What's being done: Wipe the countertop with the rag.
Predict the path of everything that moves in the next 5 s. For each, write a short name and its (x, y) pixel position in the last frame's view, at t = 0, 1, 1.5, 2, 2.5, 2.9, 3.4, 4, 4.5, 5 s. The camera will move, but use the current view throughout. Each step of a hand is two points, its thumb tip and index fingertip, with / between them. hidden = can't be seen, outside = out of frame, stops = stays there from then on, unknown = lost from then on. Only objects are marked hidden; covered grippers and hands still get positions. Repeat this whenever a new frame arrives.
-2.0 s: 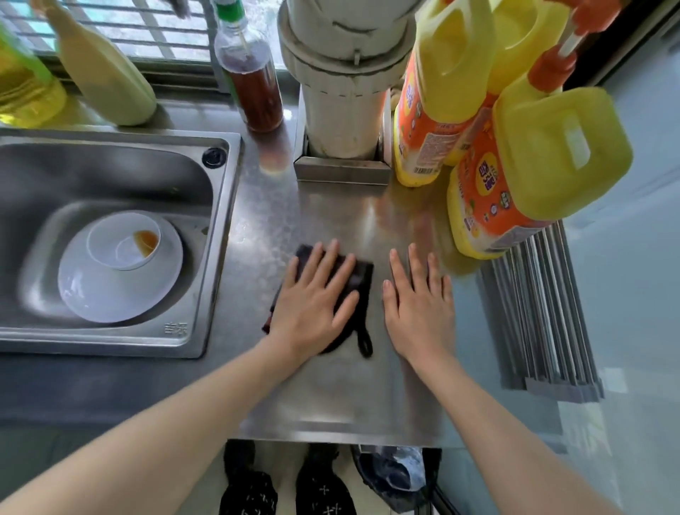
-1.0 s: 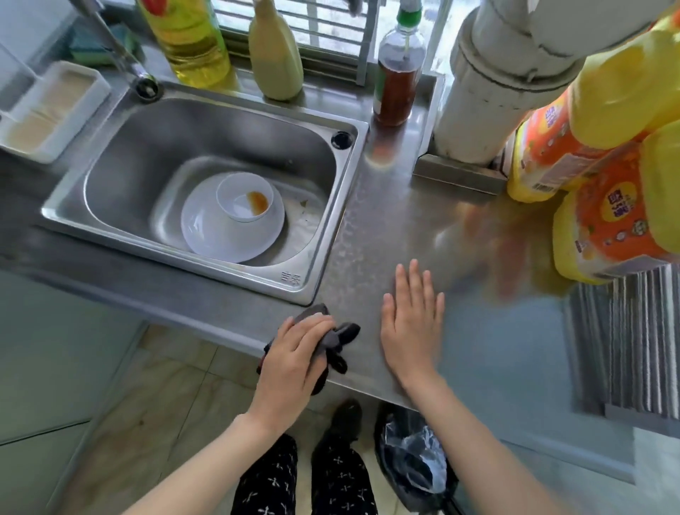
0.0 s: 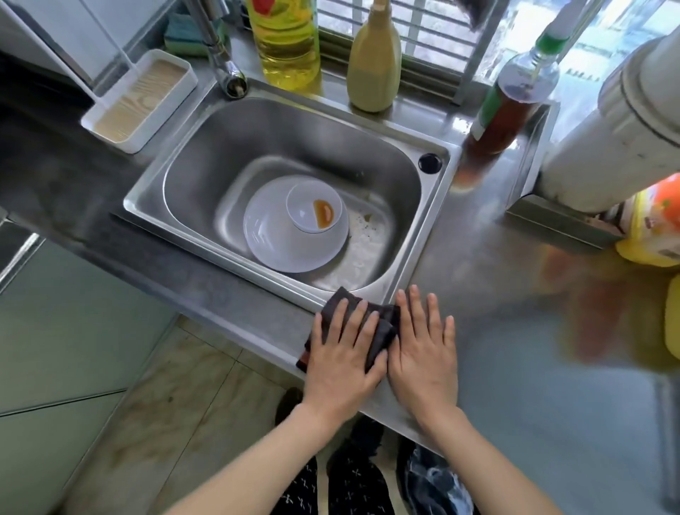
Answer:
dark folded rag: (350, 333) (367, 323) (436, 183) (404, 263) (307, 327) (184, 280) (218, 281) (143, 235) (120, 214) (176, 144)
left hand: (382, 353)/(374, 316) (402, 336)/(389, 295) (466, 184)/(453, 146) (434, 273)/(430, 227) (334, 353)/(327, 304) (208, 292)/(202, 253) (230, 309)/(243, 269) (162, 250)/(174, 227) (143, 222)/(151, 199) (203, 146)/(201, 115)
right hand: (394, 333)/(404, 296) (466, 299)/(483, 272) (460, 300)/(478, 274) (461, 294)/(480, 270) (420, 312)/(438, 279) (287, 306)/(308, 272) (264, 282)/(287, 263) (227, 261)/(254, 255) stops

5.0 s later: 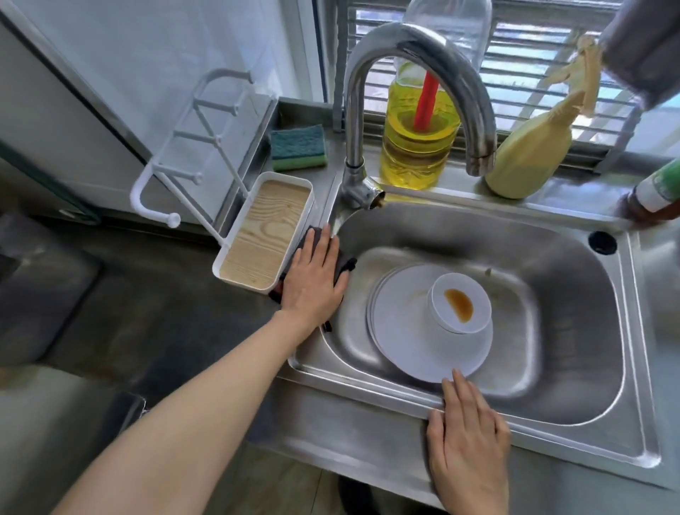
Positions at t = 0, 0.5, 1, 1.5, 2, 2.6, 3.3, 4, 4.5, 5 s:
dark folded rag: (312, 271) (305, 284) (295, 341) (290, 351) (281, 424) (249, 380) (189, 332) (113, 336) (130, 335) (120, 317)
left hand: (346, 268)/(333, 233) (335, 287)/(328, 243) (324, 345)/(312, 306) (320, 349)/(306, 310) (234, 426)/(210, 389) (148, 466)/(124, 419) (135, 467)/(125, 420) (127, 471)/(118, 420) (119, 472)/(116, 420) (123, 468)/(122, 418)
right hand: (437, 410)/(444, 382) (415, 406)/(439, 384) (412, 409)/(436, 382) (411, 412)/(436, 388) (296, 422)/(297, 374) (201, 399)/(213, 349) (145, 356)/(159, 302) (68, 369)/(81, 322) (99, 368)/(95, 332) (84, 311)/(111, 317)

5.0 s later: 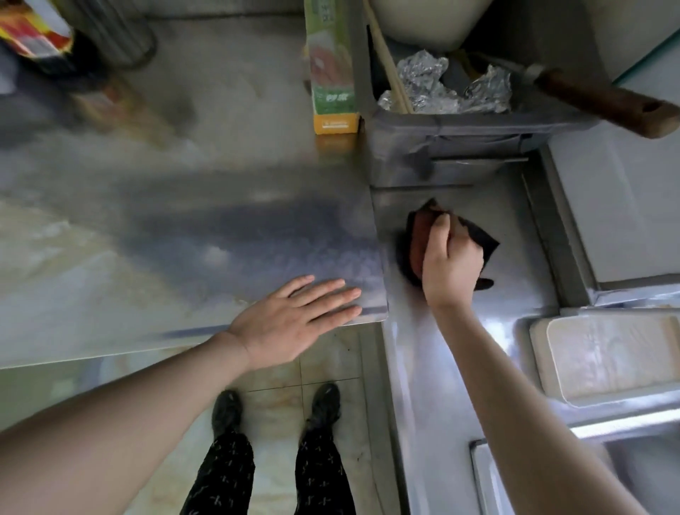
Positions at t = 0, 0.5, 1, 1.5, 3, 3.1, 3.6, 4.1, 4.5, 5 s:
dark folded rag: (446, 245) (311, 298) (260, 288) (235, 274) (153, 284) (202, 244) (211, 225) (262, 148) (255, 114) (251, 63)
left hand: (316, 323)/(355, 299) (190, 344)/(207, 291) (185, 346)/(190, 286) (184, 347)/(168, 272) (95, 357)/(86, 291) (95, 357)/(85, 289) (83, 327)/(88, 278) (148, 215)/(133, 182) (147, 212)/(132, 183) (162, 150)/(146, 128)
right hand: (450, 218)/(433, 226) (255, 306)/(281, 259) (210, 295)/(255, 251) (187, 288)/(214, 239) (108, 306)/(124, 255) (155, 247)/(185, 203) (166, 230)/(192, 191) (217, 142)/(249, 118) (215, 115)/(238, 89) (210, 59)/(235, 34)

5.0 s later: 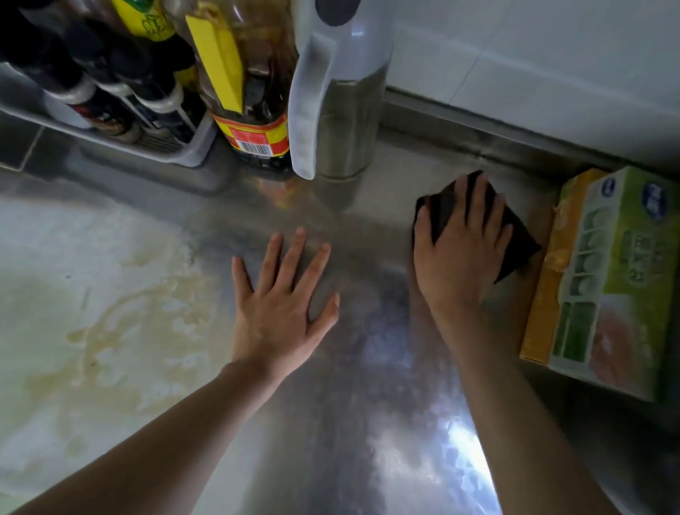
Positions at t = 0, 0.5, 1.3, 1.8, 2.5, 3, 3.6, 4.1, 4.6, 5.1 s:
dark folded rag: (474, 228) (457, 206) (453, 251) (373, 252) (284, 361) (298, 451) (201, 475) (216, 416) (201, 312) (144, 258)
left hand: (332, 294)/(320, 249) (333, 294)/(320, 249) (227, 353)/(223, 306) (186, 380)/(189, 330) (181, 385)/(192, 331) (70, 410)/(89, 356) (63, 406)/(87, 353) (65, 405)/(88, 352) (65, 406)/(84, 352) (63, 400)/(85, 352)
right hand: (429, 206)/(466, 179) (413, 179)/(450, 150) (408, 234)/(442, 203) (329, 234)/(367, 203) (233, 369)/(257, 319) (244, 436)/(287, 390) (143, 452)/(200, 411) (158, 398)/(219, 352) (144, 313)/(179, 264) (92, 289)/(101, 238)

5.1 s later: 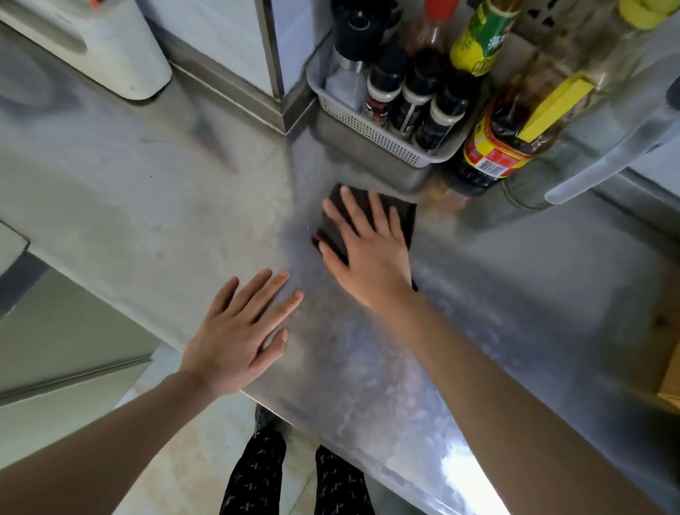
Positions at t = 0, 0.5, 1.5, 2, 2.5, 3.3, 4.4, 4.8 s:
dark folded rag: (367, 228) (332, 203) (354, 325) (285, 364) (270, 287) (223, 168) (177, 158) (157, 184)
left hand: (285, 324)/(295, 291) (284, 326)/(297, 291) (193, 275)/(217, 245) (191, 270)/(218, 242) (130, 235)/(158, 209) (134, 234)/(157, 206) (200, 153)/(188, 117) (177, 181)/(178, 151)
right hand: (324, 242)/(331, 203) (297, 225)/(289, 189) (314, 307)/(354, 280) (245, 333)/(288, 318) (225, 270)/(272, 245) (185, 179)/(197, 144) (265, 182)/(281, 151) (264, 182)/(281, 152)

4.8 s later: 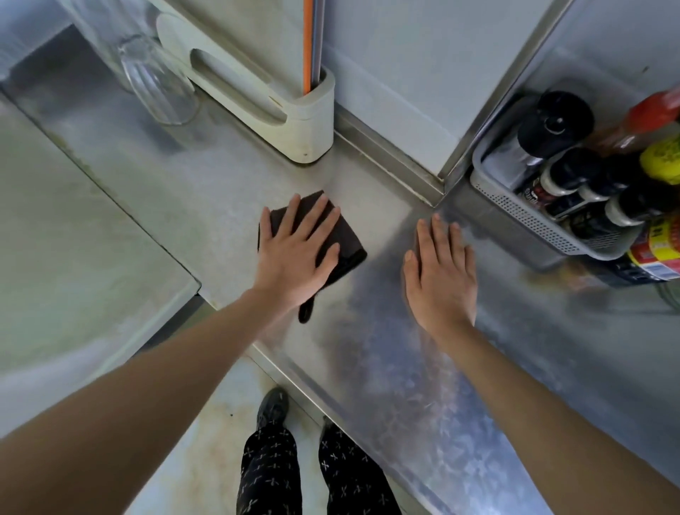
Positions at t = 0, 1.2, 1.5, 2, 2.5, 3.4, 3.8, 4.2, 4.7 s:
dark folded rag: (310, 242) (256, 296) (211, 235) (242, 223) (206, 239) (169, 168) (156, 187) (123, 207) (104, 194)
left hand: (333, 243)/(331, 212) (300, 303)/(263, 264) (257, 219)/(214, 191) (291, 227)/(266, 189) (253, 237)/(230, 201) (202, 167)/(197, 137) (178, 199)/(181, 173) (131, 232)/(130, 195) (79, 180)/(91, 167)
right hand: (413, 253)/(425, 222) (324, 251)/(329, 218) (322, 251)/(330, 220) (319, 250)/(342, 213) (314, 252)/(339, 213) (240, 191)/(264, 161) (241, 189)/(265, 161) (241, 190)/(267, 164) (221, 187)/(237, 178)

